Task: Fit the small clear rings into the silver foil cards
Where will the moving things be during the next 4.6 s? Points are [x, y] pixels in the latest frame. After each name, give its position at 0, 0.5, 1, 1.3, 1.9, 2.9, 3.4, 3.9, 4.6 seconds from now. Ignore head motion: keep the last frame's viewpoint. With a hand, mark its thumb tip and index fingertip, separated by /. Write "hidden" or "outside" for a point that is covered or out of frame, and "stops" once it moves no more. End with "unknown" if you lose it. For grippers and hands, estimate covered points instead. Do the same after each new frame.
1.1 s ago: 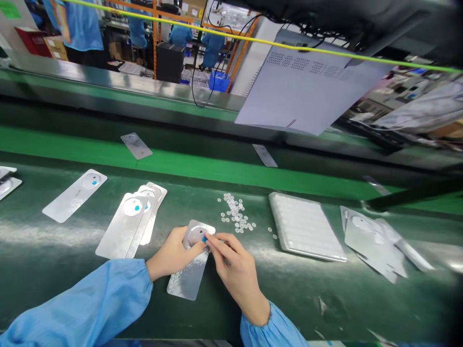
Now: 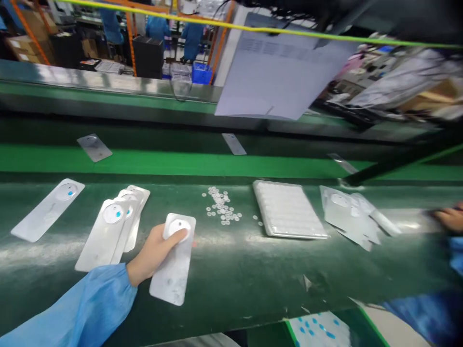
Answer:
silver foil card: [173, 258] [223, 248] [291, 235] [352, 223] stops
silver foil card: [102, 235] [102, 235] [100, 241] [165, 264] [172, 263] [179, 263] [177, 258] [178, 257] [182, 276]
left hand: [188, 230]/[186, 235] [196, 252]/[191, 228] [141, 221]/[114, 207] [187, 230]/[183, 222] [187, 238]/[190, 228] [188, 237]/[192, 230] [183, 231]/[187, 225] [186, 239]/[177, 211] [202, 261]/[206, 259]

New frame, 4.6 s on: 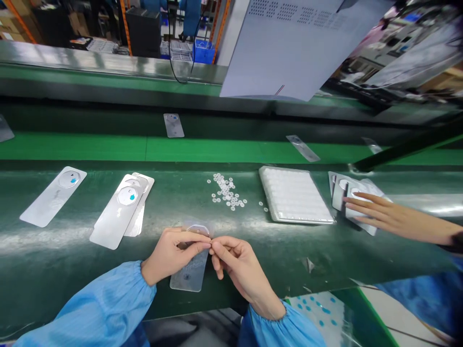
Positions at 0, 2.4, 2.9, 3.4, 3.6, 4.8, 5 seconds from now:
silver foil card: [4, 128] hidden [197, 232] [182, 264] [175, 258] [183, 249] [186, 253]

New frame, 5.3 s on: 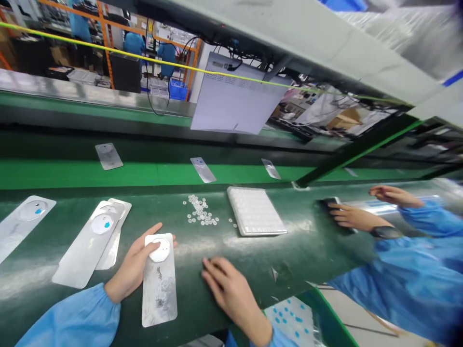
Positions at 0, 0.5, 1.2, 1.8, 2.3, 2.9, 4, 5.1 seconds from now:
silver foil card: [159, 280] [153, 269] [171, 285] [170, 278] [172, 279] [173, 280] [176, 162] [176, 162]
silver foil card: [203, 170] [203, 170] [203, 170] [203, 170] [203, 170] [203, 170] [146, 169] [162, 276]
small clear ring: hidden hidden [176, 264] [174, 258] [169, 252] [169, 253] hidden hidden
left hand: [163, 239]/[160, 224] [165, 236]/[165, 228] [178, 267]/[183, 259] [179, 262]/[178, 256] [177, 266]/[169, 227] [172, 262]/[157, 220] [153, 153]/[144, 145] [173, 251]/[176, 236]
right hand: [206, 274]/[201, 259] [208, 308]/[206, 314] [168, 270]/[181, 273] [170, 260]/[177, 269] [168, 252]/[173, 263] [168, 254]/[173, 262] [192, 218]/[186, 217] [180, 255]/[167, 247]

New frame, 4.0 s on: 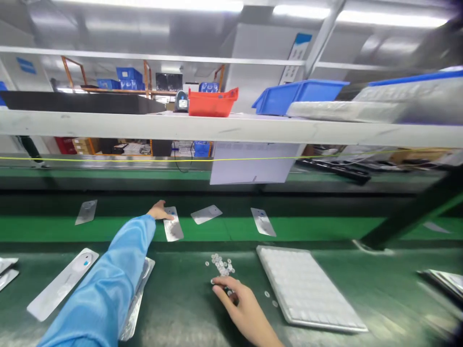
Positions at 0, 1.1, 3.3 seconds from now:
silver foil card: [206, 214] [206, 214] [170, 212]
silver foil card: [172, 224] outside [436, 329]
left hand: [179, 209]/[173, 200] [194, 324]/[198, 305] [182, 207]/[182, 209]
right hand: [215, 284]/[210, 281] [201, 333]/[188, 319] [291, 341]/[279, 325]

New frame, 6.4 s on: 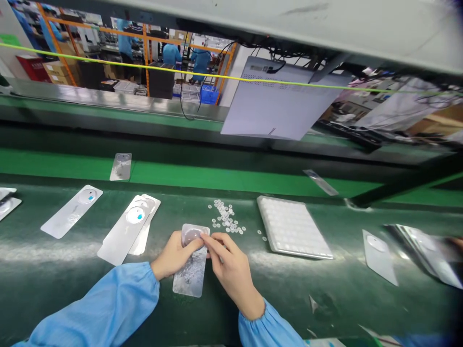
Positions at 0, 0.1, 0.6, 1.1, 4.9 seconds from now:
silver foil card: [191, 260] [194, 262] [191, 262] [187, 258] [202, 257]
left hand: [205, 239]/[201, 245] [200, 238]/[198, 243] [194, 229]/[203, 237] [207, 234]/[204, 235] unknown
right hand: [211, 245]/[199, 235] [208, 245]/[199, 237] [242, 248]/[238, 251] unknown

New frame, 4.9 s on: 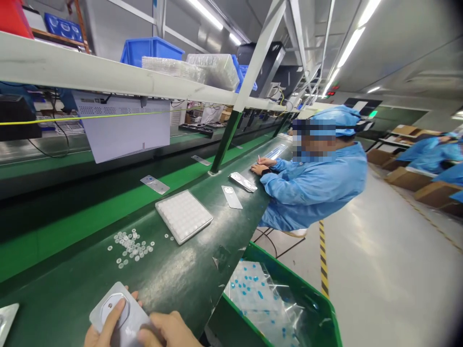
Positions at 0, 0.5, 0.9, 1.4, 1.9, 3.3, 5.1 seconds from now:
silver foil card: [124, 323] [229, 204] stops
silver foil card: [155, 184] [155, 184] [155, 184] [155, 184] [155, 184] [155, 184] [65, 231]
right hand: outside [227, 201]/[229, 206] unknown

